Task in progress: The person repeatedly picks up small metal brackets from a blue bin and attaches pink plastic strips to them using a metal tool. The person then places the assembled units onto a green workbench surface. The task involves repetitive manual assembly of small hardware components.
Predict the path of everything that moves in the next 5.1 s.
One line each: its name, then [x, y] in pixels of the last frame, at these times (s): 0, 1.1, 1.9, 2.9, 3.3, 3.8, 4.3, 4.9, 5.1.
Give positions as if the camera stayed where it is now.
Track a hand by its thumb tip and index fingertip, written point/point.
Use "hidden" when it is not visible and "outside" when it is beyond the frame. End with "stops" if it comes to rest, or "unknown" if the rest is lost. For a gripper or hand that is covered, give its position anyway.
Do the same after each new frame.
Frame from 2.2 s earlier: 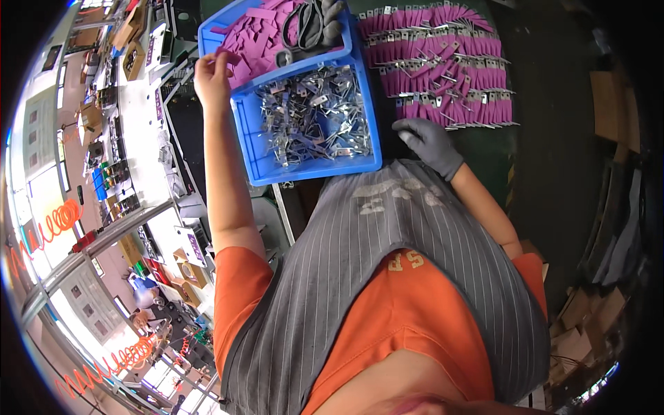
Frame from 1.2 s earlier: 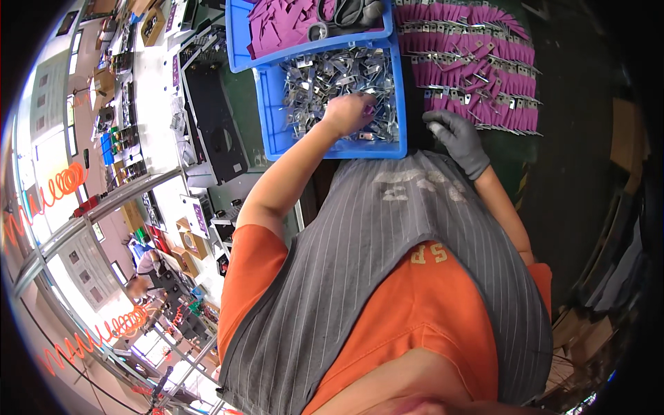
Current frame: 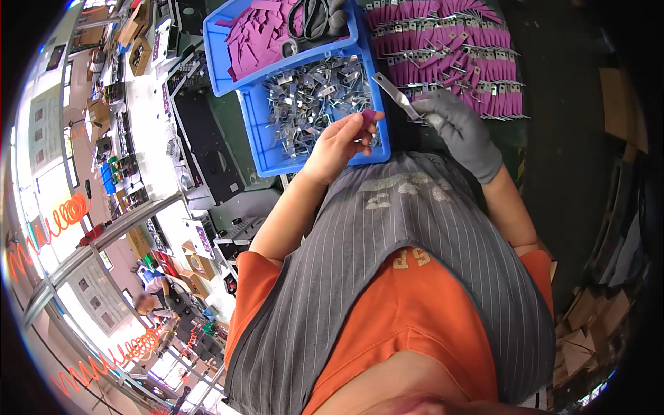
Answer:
bent metal bracket: [397, 96] [409, 128] [406, 126] [406, 128] [408, 130] [410, 154] [420, 98] hidden hidden
pink plastic sleeve: [368, 118] [372, 125] [373, 123] [374, 124] [374, 125] [387, 156] [416, 92] hidden hidden
left hand: [360, 117]/[380, 114] [362, 130]/[381, 114] [361, 124]/[381, 111] [363, 126]/[381, 111] [363, 128]/[382, 114] [391, 164]/[403, 151] [333, 119]/[331, 99] [300, 101]/[293, 103] [308, 120]/[304, 114]
right hand: [429, 114]/[417, 106] [457, 132]/[439, 129] [456, 134]/[437, 129] [455, 139]/[434, 131] [457, 141]/[435, 132] [433, 140]/[418, 129] [438, 106]/[435, 97] [429, 101]/[429, 90] [419, 112]/[414, 103]

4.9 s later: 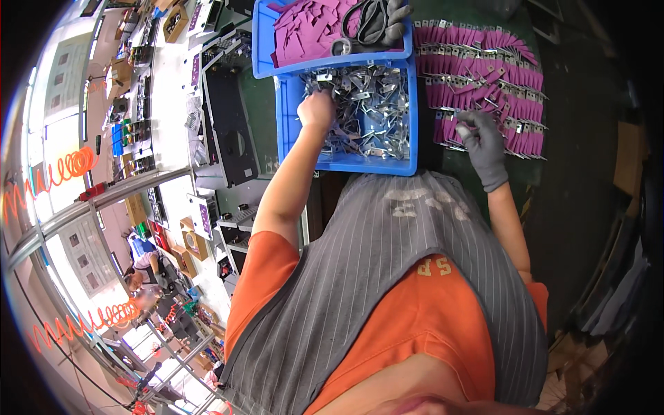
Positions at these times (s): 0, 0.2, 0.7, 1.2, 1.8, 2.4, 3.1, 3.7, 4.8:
bent metal bracket: hidden [334, 105] [418, 144] [414, 157] [447, 138] [447, 139] [449, 149] [434, 163] hidden
pink plastic sleeve: hidden hidden hidden hidden [406, 118] [414, 122] [424, 135] [423, 162] hidden
left hand: [333, 101]/[325, 100] [340, 120]/[338, 114] [341, 77]/[339, 68] [316, 28]/[310, 25] [405, 124]/[397, 121] [408, 125]/[401, 124] [417, 139]/[412, 131] [424, 173]/[427, 160] [344, 111]/[346, 112]
right hand: [460, 127]/[462, 116] [450, 135]/[446, 126] [432, 146]/[418, 135] [426, 157]/[412, 147] [482, 151]/[472, 134] [481, 152]/[472, 136] [486, 145]/[475, 133] [447, 154]/[439, 142] [448, 138]/[446, 122]

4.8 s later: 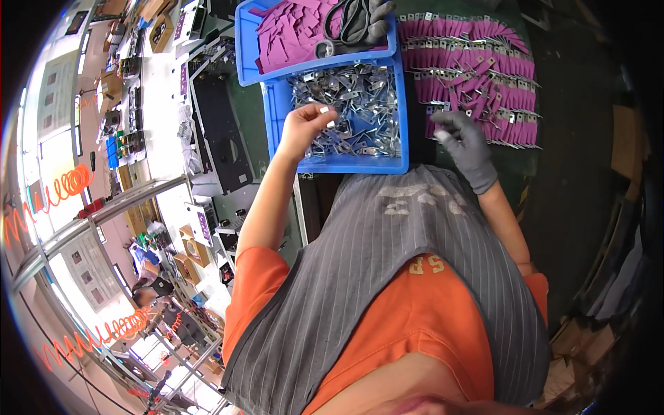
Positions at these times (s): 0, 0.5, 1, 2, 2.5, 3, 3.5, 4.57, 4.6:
bent metal bracket: [328, 116] [391, 122] hidden hidden [389, 133] [404, 142] [396, 147] hidden hidden
pink plastic sleeve: hidden hidden hidden [337, 116] [351, 121] [375, 136] [383, 148] hidden hidden
left hand: [332, 113]/[334, 113] [380, 116]/[384, 112] [293, 47]/[277, 53] [341, 122]/[334, 123] [351, 126]/[344, 126] [378, 143]/[378, 129] [386, 156]/[386, 139] [317, 126]/[316, 126] [315, 125]/[314, 126]
right hand: [439, 133]/[435, 117] [408, 142]/[402, 125] [410, 148]/[405, 137] [364, 149]/[367, 146] [427, 127]/[410, 116] [436, 126]/[420, 115] [408, 134]/[397, 125] [449, 122]/[444, 109] [449, 123]/[444, 110]

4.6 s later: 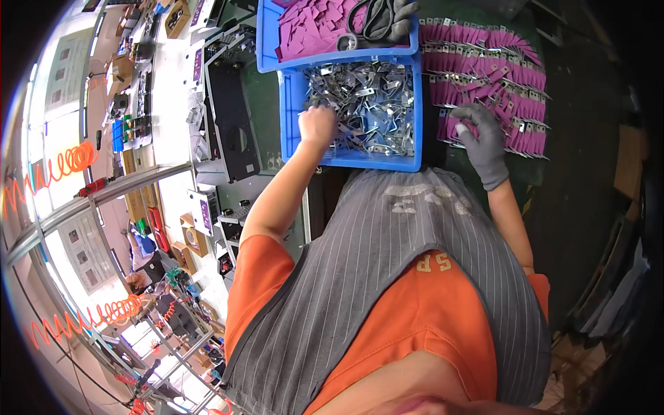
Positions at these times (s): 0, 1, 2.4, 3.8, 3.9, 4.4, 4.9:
bent metal bracket: hidden [399, 134] [410, 146] [442, 164] [440, 168] [427, 168] hidden
pink plastic sleeve: hidden hidden [284, 34] [409, 155] [402, 170] [414, 169] hidden
left hand: [328, 119]/[328, 120] [397, 138]/[391, 133] [288, 23]/[287, 22] [406, 162]/[418, 148] [405, 183]/[414, 169] [418, 181]/[418, 167] [321, 101]/[320, 96]
right hand: [463, 126]/[459, 113] [407, 132]/[401, 133] [425, 149]/[412, 143] [470, 151]/[456, 133] [465, 150]/[450, 134] [435, 157]/[425, 147] [509, 114]/[511, 106]

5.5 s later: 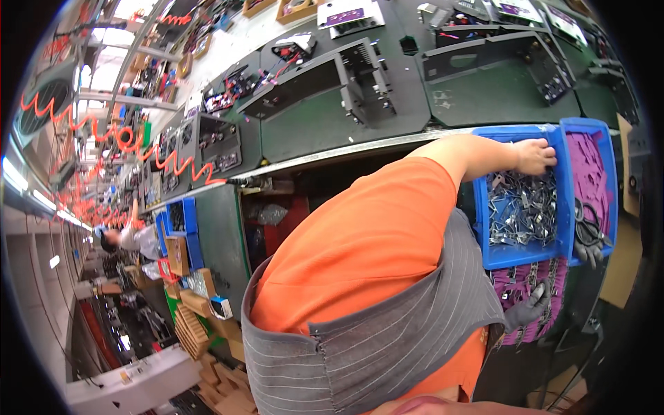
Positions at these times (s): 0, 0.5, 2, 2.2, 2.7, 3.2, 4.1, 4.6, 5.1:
bent metal bracket: hidden [510, 275] [527, 290] [530, 305] [522, 303] hidden hidden hidden hidden
pink plastic sleeve: hidden hidden [541, 246] [534, 255] [520, 266] [506, 279] hidden hidden hidden
bent metal bracket: hidden hidden hidden hidden hidden hidden hidden [520, 254] [496, 252]
left hand: [537, 172]/[536, 168] [508, 261]/[519, 265] [538, 245]/[542, 241] [533, 250]/[537, 244] [511, 269]/[527, 276] [496, 280]/[534, 289] [508, 147]/[505, 143] [520, 242]/[530, 251] [573, 181]/[575, 178]
right hand: [543, 289]/[548, 281] [521, 251]/[522, 238] [523, 311]/[535, 307] [523, 325]/[536, 324] [523, 321]/[536, 310] [513, 292]/[515, 280] [514, 280]/[521, 277] [516, 265]/[513, 252] [492, 262]/[495, 251]

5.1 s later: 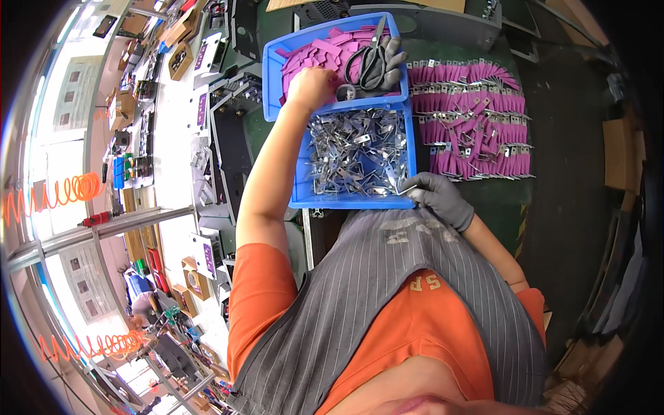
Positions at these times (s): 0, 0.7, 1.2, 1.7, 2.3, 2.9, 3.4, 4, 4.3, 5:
bent metal bracket: [404, 188] [421, 176] [429, 192] [418, 192] hidden hidden hidden hidden hidden hidden
pink plastic sleeve: hidden [383, 152] [402, 172] [408, 196] hidden hidden hidden hidden hidden hidden
bent metal bracket: hidden hidden hidden hidden hidden [378, 171] [411, 181] [396, 163] [415, 153] [438, 181]
pink plastic sleeve: hidden hidden hidden hidden hidden hidden hidden [302, 73] [371, 128] [407, 165]
left hand: [334, 84]/[333, 78] [385, 155]/[374, 153] [404, 181]/[409, 167] [414, 203]/[412, 192] [312, 172]/[311, 168] [375, 180]/[369, 157] [316, 80]/[305, 83] [306, 75]/[302, 72] [372, 139]/[370, 133] [408, 175]/[409, 160]
right hand: [413, 194]/[404, 188] [449, 187]/[438, 170] [453, 191]/[439, 169] [429, 188]/[421, 175] [520, 152]/[526, 140] [393, 177]/[390, 173] [419, 177]/[413, 181] [419, 184]/[407, 175] [438, 174]/[428, 165] [474, 195]/[461, 193]

